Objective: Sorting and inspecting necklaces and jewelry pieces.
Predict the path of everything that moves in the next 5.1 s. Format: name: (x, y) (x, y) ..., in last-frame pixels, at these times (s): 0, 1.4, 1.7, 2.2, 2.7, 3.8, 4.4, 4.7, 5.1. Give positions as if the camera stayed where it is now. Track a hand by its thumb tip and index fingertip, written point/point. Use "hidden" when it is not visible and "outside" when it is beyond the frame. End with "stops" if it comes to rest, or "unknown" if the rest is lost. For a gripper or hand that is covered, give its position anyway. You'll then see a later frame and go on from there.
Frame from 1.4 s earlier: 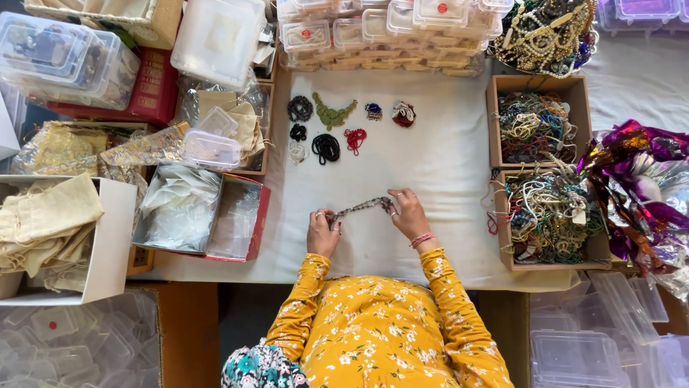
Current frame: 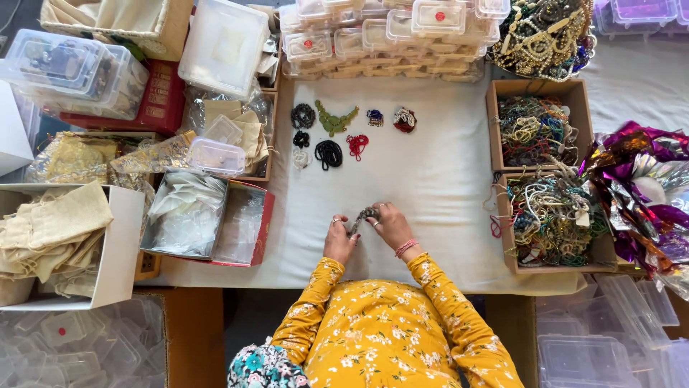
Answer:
red and green bead strand: hidden hidden hidden hidden hidden hidden (539, 163) (566, 148) (587, 135)
left hand: (358, 235)/(345, 219) (358, 234)/(350, 225) (366, 239)/(350, 215) (376, 259)/(375, 227) (340, 211)/(317, 182) (336, 207)/(323, 185) stops
right hand: (369, 220)/(372, 206) (363, 229)/(366, 212) (391, 214)/(391, 206) (400, 213)/(396, 207) (398, 215)/(394, 210) (495, 154)/(496, 149) (554, 162)/(550, 161) (608, 143)/(600, 138) (640, 130)/(627, 124)

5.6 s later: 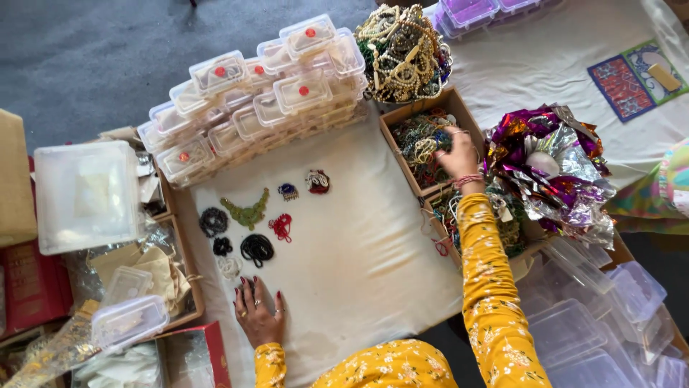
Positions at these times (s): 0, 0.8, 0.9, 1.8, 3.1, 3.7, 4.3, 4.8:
left hand: (277, 293)/(257, 278) (277, 295)/(256, 280) (277, 294)/(256, 279) (277, 296)/(255, 281) (278, 298)/(256, 283) (279, 299)/(258, 284) (336, 277)/(334, 263) (399, 216)/(398, 185)
right hand: (439, 150)/(447, 128) (464, 148)/(468, 139) (460, 150)/(459, 140) (452, 145)/(454, 144) (435, 164)/(437, 157) (426, 137)/(435, 125) (414, 181)/(407, 172) (419, 176)/(418, 166)

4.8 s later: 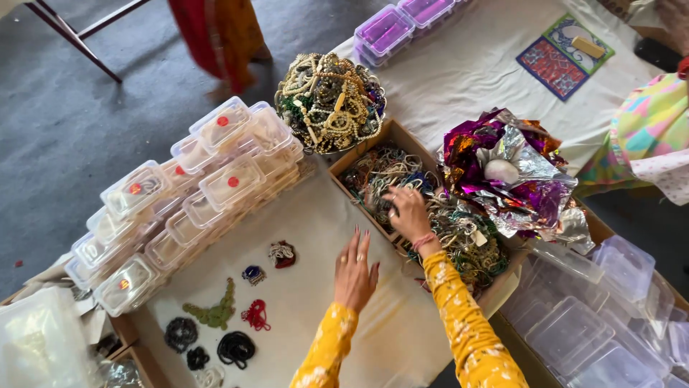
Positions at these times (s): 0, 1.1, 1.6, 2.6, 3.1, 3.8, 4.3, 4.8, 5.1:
black bead necklace with metal chain: hidden hidden hidden (409, 149) (396, 147) (398, 152) (425, 145) (367, 355) (356, 386)
left hand: (377, 264)/(367, 234) (398, 256)/(396, 219) (367, 299)/(360, 282) (341, 338)/(339, 334) (349, 336)/(343, 333) (350, 334)/(342, 332) (350, 331)/(341, 330) (343, 369)/(341, 338) outside
right hand: (391, 207)/(387, 197) (406, 170)/(400, 157) (439, 181)/(432, 169) (424, 130)/(425, 127) (404, 124)/(402, 120) (408, 149)/(408, 142) (461, 126)/(452, 125) (389, 334)/(376, 330) (388, 347)/(376, 341)

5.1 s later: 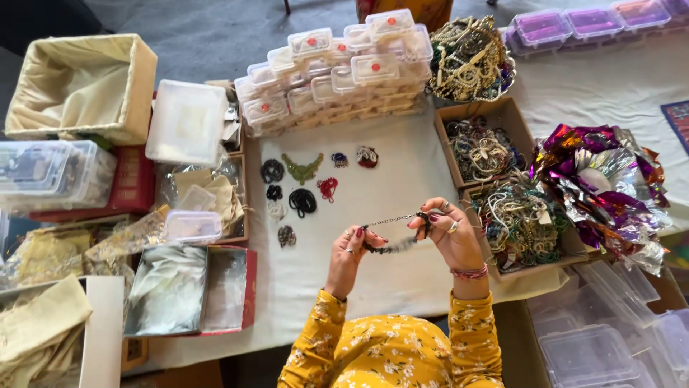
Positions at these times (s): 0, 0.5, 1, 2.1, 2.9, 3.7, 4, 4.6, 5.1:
black bead necklace with metal chain: (394, 237) (381, 253) (375, 283) (397, 283) (380, 263) (390, 268) (387, 259) (453, 194) hidden
left hand: (359, 231)/(372, 237) (326, 240)/(339, 252) (326, 279)/(337, 267) (366, 284)/(375, 273) (346, 259)/(356, 248) (363, 266)/(372, 255) (377, 261)/(381, 260) (358, 241)/(362, 239) (348, 234)/(353, 233)
right hand: (435, 217)/(427, 209) (437, 241)/(428, 230) (432, 274)/(418, 257) (424, 277)/(419, 265) (419, 245)/(402, 251) (430, 252)/(423, 256) (397, 253)/(389, 244) (455, 182)/(451, 180) (510, 132)/(504, 131)

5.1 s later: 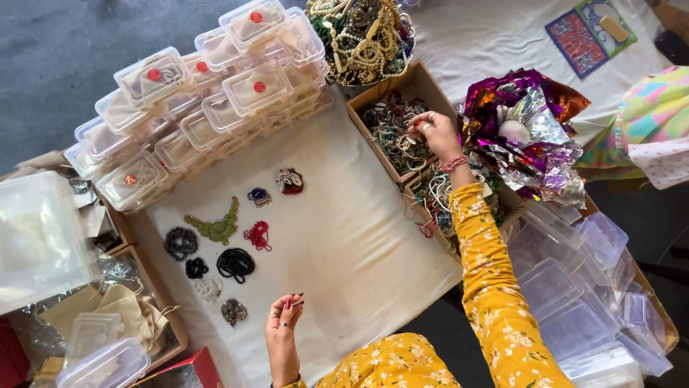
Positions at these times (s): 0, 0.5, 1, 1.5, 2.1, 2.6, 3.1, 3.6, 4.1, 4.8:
blue bead necklace: hidden (436, 125) (435, 124) (453, 104) hidden hidden hidden hidden hidden hidden
maroon bead necklace: hidden hidden hidden hidden (412, 136) (416, 105) (426, 91) (453, 73) (484, 97) (327, 251)
left hand: (288, 304)/(293, 297) (283, 306)/(288, 299) (282, 313)/(286, 306) (291, 316)/(295, 307) (288, 315)/(293, 307) (285, 316)/(290, 309) (288, 316)/(293, 308) (290, 318)/(295, 309) (295, 316)/(300, 307) (306, 314)/(314, 306)
right hand: (418, 121)/(412, 122) (441, 132)/(438, 118) (451, 114)/(447, 110) (476, 75)/(470, 70) (414, 145)/(420, 135) (436, 99)/(432, 96) (459, 65)/(453, 55) (504, 36)/(494, 33) (561, 61)/(548, 58) (356, 226)/(347, 225)

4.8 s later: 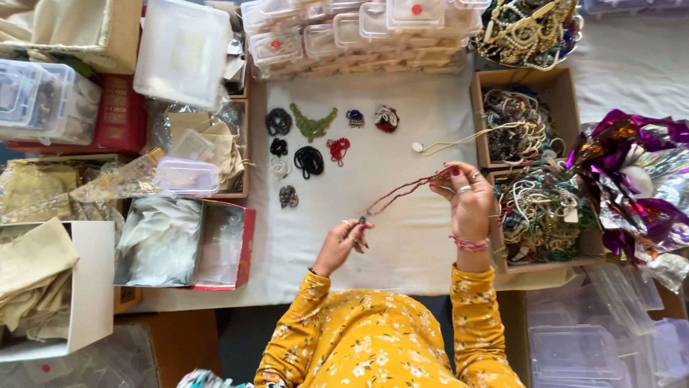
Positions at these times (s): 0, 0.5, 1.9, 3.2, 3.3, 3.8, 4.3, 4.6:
black bead necklace with metal chain: (362, 223) (334, 240) (337, 238) (391, 239) (435, 213) (552, 109) hidden hidden
maroon bead necklace: (407, 189) (386, 211) (401, 220) (347, 190) stops
cream necklace with white oval pendant: (463, 138) (463, 138) (463, 138) (463, 138) (463, 138) (463, 138) (464, 128) (540, 78)
left hand: (363, 229)/(371, 228) (329, 224)/(326, 218) (334, 218)/(338, 227) (385, 235)/(384, 219) (377, 227)/(376, 214) (367, 249)/(357, 207) stops
right hand: (456, 169)/(448, 165) (411, 211)/(416, 199) (415, 211)/(407, 215) (400, 208)/(391, 211) (436, 190)/(431, 193) (549, 105)/(552, 97) (473, 127)/(466, 128) (566, 80)/(569, 69)

